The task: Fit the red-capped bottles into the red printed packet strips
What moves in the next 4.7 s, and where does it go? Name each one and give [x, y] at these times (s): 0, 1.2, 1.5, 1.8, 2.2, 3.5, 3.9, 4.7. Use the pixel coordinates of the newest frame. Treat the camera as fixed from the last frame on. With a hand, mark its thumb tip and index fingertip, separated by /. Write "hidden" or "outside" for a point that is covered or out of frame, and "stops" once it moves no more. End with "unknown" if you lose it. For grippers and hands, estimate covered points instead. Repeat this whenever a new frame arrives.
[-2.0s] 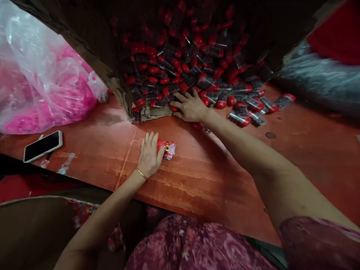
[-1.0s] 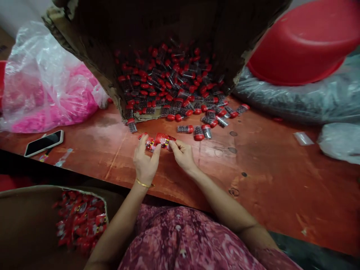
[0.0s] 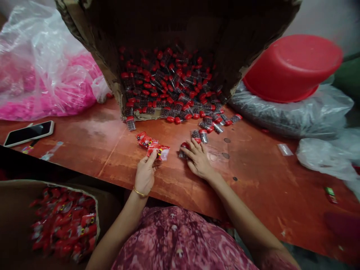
red printed packet sleeve: [159, 151] [162, 171] [160, 166] [161, 161] [160, 158] [109, 150] stops
red printed packet sleeve: hidden hidden hidden hidden hidden hidden [167, 144] [169, 152]
red-capped bottle: [184, 150] [177, 180] [174, 175] [171, 170] [168, 164] [115, 149] stops
red-capped bottle: [195, 137] [195, 137] [195, 137] [195, 137] [195, 137] [192, 144] [196, 144] [190, 150]
left hand: [158, 150]/[158, 155] [165, 160]/[166, 164] [171, 163]/[170, 162] [172, 162]/[171, 162] [170, 160]/[171, 161] [152, 142]/[153, 140] [170, 151]/[165, 146] [170, 148]/[168, 152]
right hand: [187, 159]/[180, 149] [184, 178]/[186, 184] [179, 175]/[181, 180] [173, 169]/[174, 173] [174, 166]/[175, 166] [189, 149]/[188, 143] [175, 146]/[174, 155] [194, 152]/[189, 145]

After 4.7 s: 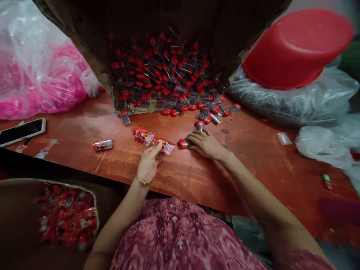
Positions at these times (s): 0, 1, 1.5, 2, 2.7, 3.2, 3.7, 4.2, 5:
red printed packet sleeve: [164, 146] [171, 154] [163, 149] [153, 147] [111, 144] stops
red printed packet sleeve: hidden hidden hidden hidden hidden hidden [168, 142] [167, 141] [168, 151]
red-capped bottle: [187, 143] [183, 166] [173, 158] [158, 150] [115, 144] stops
red-capped bottle: [200, 125] [200, 125] [200, 125] [200, 125] [195, 133] [198, 134] [198, 134] [198, 135] [180, 159]
left hand: [164, 142]/[163, 146] [175, 154]/[174, 153] [173, 149]/[174, 154] [162, 147]/[165, 151] [150, 137]/[145, 135] [158, 137]/[156, 135] [171, 145]/[170, 147] [167, 140]/[164, 145] [169, 148]/[168, 150]
right hand: [191, 145]/[186, 138] [187, 160]/[190, 175] [178, 154]/[178, 167] [163, 152]/[168, 156] [195, 138]/[197, 131] [174, 142]/[172, 141] [173, 143]/[172, 153] [200, 140]/[197, 138] [186, 156]/[179, 159]

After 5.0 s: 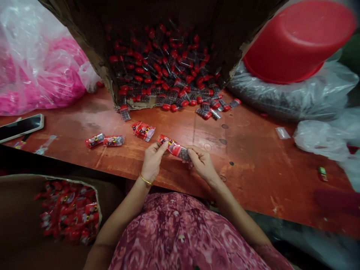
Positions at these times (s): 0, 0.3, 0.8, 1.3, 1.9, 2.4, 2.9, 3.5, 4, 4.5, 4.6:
red printed packet sleeve: [169, 145] [168, 141] [162, 138] [138, 143] [112, 144] stops
red printed packet sleeve: hidden hidden hidden hidden hidden hidden [170, 135] [169, 137] [174, 142] stops
red-capped bottle: [182, 152] [177, 147] [169, 148] [142, 144] [116, 143] stops
red-capped bottle: [204, 113] [204, 113] [204, 113] [204, 113] [198, 134] [203, 135] [203, 135] [195, 145] [190, 156] [183, 153] [181, 149]
left hand: [170, 142]/[169, 144] [175, 144]/[169, 140] [171, 141]/[172, 140] [145, 140]/[150, 142] [151, 131]/[145, 127] [155, 133]/[155, 129] [170, 137]/[169, 138] [167, 135]/[166, 139] [174, 139]/[172, 143] [178, 141]/[175, 143] [179, 142]/[174, 142]
right hand: [187, 150]/[180, 153] [184, 146]/[179, 145] [175, 147]/[174, 149] [165, 135]/[171, 138] [206, 140]/[197, 137] [170, 140]/[170, 137] [174, 137]/[172, 146] [193, 147]/[196, 144] [194, 151]/[190, 161] [186, 148]/[180, 154] [184, 146]/[178, 151]

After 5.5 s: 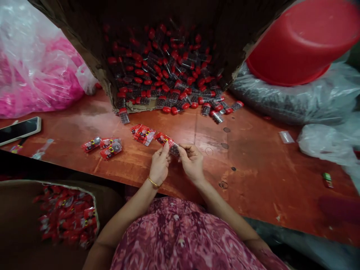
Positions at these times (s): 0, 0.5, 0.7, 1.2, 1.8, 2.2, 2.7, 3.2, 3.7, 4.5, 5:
red printed packet sleeve: [165, 141] [164, 141] [162, 138] [162, 142] [136, 138] [110, 147] stops
red printed packet sleeve: hidden hidden hidden hidden hidden hidden hidden [166, 133] [166, 140] [174, 150] [170, 140]
red-capped bottle: [173, 149] [170, 147] [169, 147] [169, 149] [141, 140] [115, 146] stops
red-capped bottle: [206, 109] [206, 109] [206, 109] [206, 109] [206, 109] [196, 116] [196, 131] [199, 133] [198, 131] [190, 158] [181, 150]
red-capped bottle: [216, 116] [216, 116] [216, 116] [216, 116] [216, 116] [215, 122] [212, 126] stops
left hand: [171, 143]/[172, 147] [177, 147]/[175, 147] [171, 142]/[173, 144] [168, 142]/[171, 146] [140, 142]/[144, 144] [126, 141]/[134, 148] unknown
right hand: [179, 147]/[178, 146] [176, 147]/[175, 146] [175, 146]/[173, 146] [173, 147]/[171, 145] [169, 136]/[172, 132] [193, 123]/[193, 117] [190, 141]/[191, 135] [172, 136]/[170, 143] [189, 134]/[190, 136] [187, 161]/[186, 159] [181, 152]/[180, 151]

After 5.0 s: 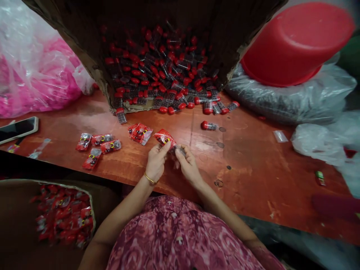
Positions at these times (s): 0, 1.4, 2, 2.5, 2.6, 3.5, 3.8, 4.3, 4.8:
red printed packet sleeve: [165, 139] [125, 135] [136, 128] stops
red printed packet sleeve: hidden hidden hidden hidden hidden [169, 131] [168, 138] [172, 140] [173, 144]
stack of red printed packets: [140, 133] [140, 133] [145, 134] [159, 136] [159, 135] [154, 134] stops
red-capped bottle: [175, 149] [121, 138] [140, 129] stops
red-capped bottle: [209, 126] [205, 129] [202, 137] [201, 137] [202, 137] [205, 136] [205, 136] [203, 138] [191, 156]
left hand: [172, 142]/[170, 144] [119, 136]/[124, 133] [138, 127]/[134, 126] [164, 139]/[163, 130] [165, 137]/[162, 132] [165, 137]/[162, 131] [172, 138]/[170, 142] [172, 137]/[170, 142] [174, 141]/[172, 146]
right hand: [176, 150]/[176, 150] [202, 131]/[205, 126] [197, 140]/[202, 133] [198, 140]/[201, 133] [199, 139]/[203, 133] [175, 134]/[174, 142] [174, 141]/[172, 149] [207, 141]/[207, 135] [193, 164]/[192, 152]

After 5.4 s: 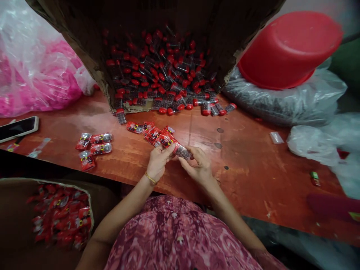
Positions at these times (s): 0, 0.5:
red printed packet sleeve: [170, 143] [163, 141]
red-capped bottle: [182, 151] [173, 149]
right hand: [181, 158]/[183, 149] [173, 156]/[174, 144]

